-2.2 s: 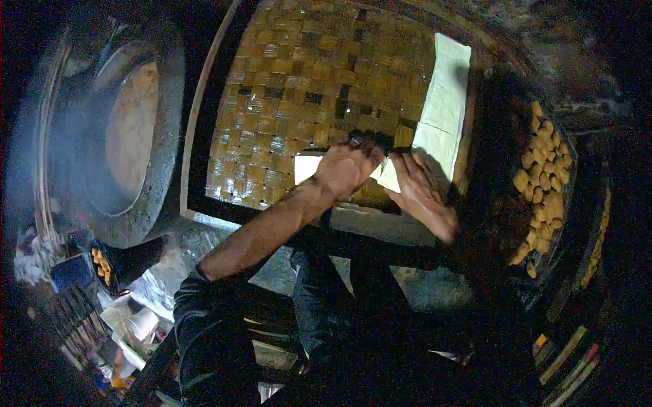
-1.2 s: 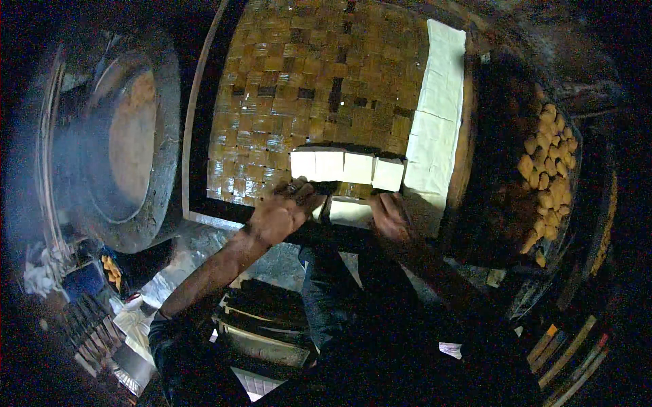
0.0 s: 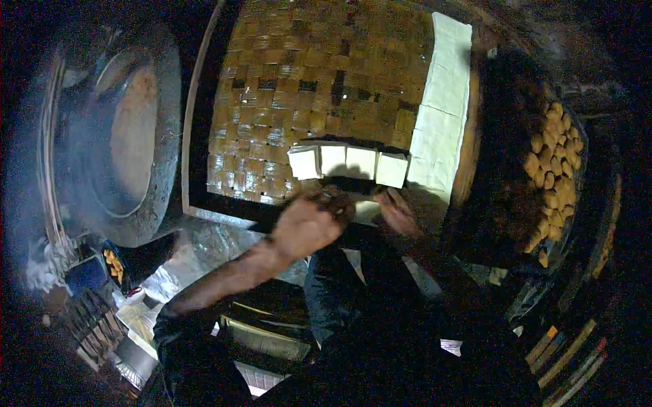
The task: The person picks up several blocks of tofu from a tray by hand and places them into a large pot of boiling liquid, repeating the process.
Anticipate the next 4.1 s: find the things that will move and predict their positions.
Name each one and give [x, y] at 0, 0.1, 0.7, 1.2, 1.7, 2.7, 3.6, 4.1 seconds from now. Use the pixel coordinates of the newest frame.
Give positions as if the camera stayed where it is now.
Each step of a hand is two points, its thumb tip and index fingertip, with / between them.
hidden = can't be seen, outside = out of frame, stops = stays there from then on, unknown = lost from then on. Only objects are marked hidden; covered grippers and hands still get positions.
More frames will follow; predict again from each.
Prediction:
bunch of white tofu blocks: [348, 164] [348, 164] [348, 164] [348, 164] [348, 164] [360, 178] [341, 164] [351, 189]
left hand: [347, 213]/[350, 204] [321, 186]/[332, 179] [347, 213]/[356, 202] [348, 215]/[369, 191] [350, 217]/[366, 208] [359, 208]/[353, 184] [334, 167]/[337, 126] [329, 190]/[342, 164]
right hand: [382, 201]/[378, 199] [373, 191]/[375, 195] [377, 202]/[381, 205] [385, 211]/[382, 214] [388, 211]/[389, 218] [396, 216]/[389, 194] [352, 172]/[355, 133] [376, 187]/[369, 167]

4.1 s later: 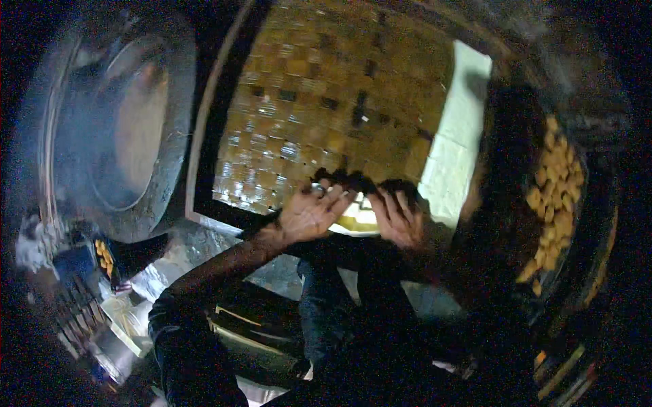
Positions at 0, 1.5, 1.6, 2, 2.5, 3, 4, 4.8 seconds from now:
bunch of white tofu blocks: [466, 92] [466, 92] [466, 92] [466, 92] [444, 88] [448, 91] [455, 114] [455, 124]
left hand: [335, 213]/[351, 188] [354, 223]/[346, 224] [384, 199]/[377, 204] [441, 69]/[437, 63] [441, 69]/[442, 57] [447, 89]/[448, 66] [447, 118]/[453, 97] [452, 125]/[447, 99]
right hand: [380, 212]/[376, 193] [346, 118]/[347, 97] [377, 117]/[378, 97] [466, 72]/[462, 65] [459, 77]/[456, 64] [459, 100]/[460, 88] [457, 131]/[456, 100] [468, 136]/[454, 100]

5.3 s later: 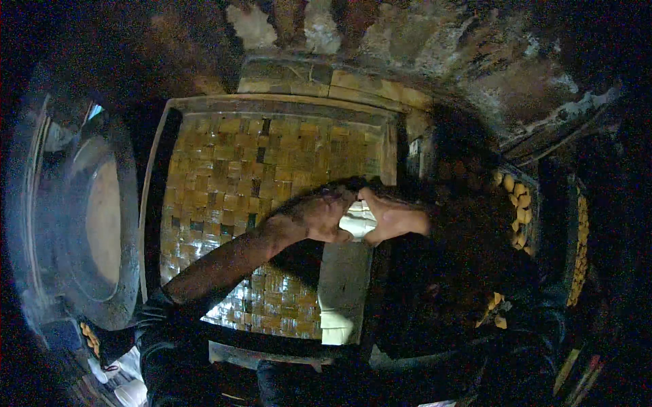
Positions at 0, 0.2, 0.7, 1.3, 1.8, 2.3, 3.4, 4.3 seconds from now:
bunch of white tofu blocks: [358, 220] [349, 224] [348, 214] [143, 269] [115, 280] hidden hidden hidden
bunch of white tofu blocks: [344, 273] [344, 273] [344, 273] [344, 273] [344, 273] [344, 273] [346, 256] [342, 276]
left hand: [348, 233]/[357, 193] [350, 234]/[360, 197] [347, 225]/[348, 195] [131, 273]/[145, 249] [107, 276]/[111, 261] [170, 298]/[163, 284] [346, 247]/[345, 217] [335, 283]/[338, 255]
right hand: [367, 240]/[363, 203] [370, 237]/[369, 203] [358, 233]/[352, 192] [145, 290]/[141, 247] [156, 274]/[147, 251] [336, 263]/[333, 241] [356, 253]/[353, 230] [358, 281]/[351, 261]

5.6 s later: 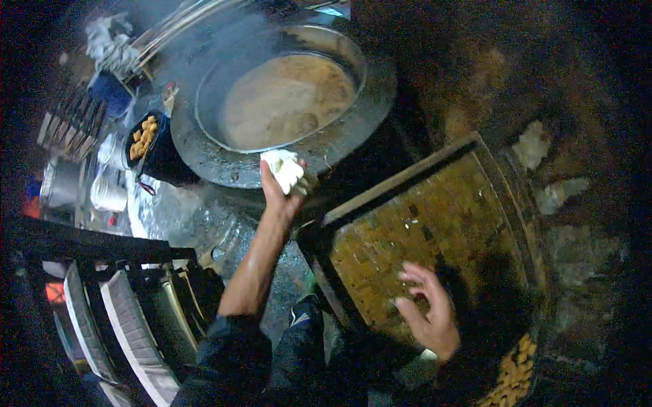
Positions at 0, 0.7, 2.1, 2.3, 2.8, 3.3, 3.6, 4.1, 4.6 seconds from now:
bunch of white tofu blocks: [418, 369] [418, 369] [419, 373] [424, 369] [428, 368] [424, 362] [429, 366] [424, 358] [383, 279]
left hand: [267, 158]/[293, 153] [415, 335]/[421, 331] [411, 364]/[415, 358] [415, 361]/[421, 357] [400, 368]/[411, 362] [388, 373]/[398, 362] [399, 371]/[408, 365] [416, 352]/[421, 344] [342, 253]/[379, 251]
right hand: [400, 305]/[413, 268] [447, 350]/[454, 338] [419, 367]/[429, 359] [424, 363]/[434, 357] [419, 383]/[424, 374] [413, 375]/[421, 368] [421, 374]/[430, 368] [426, 363]/[430, 359] [395, 315]/[425, 282]

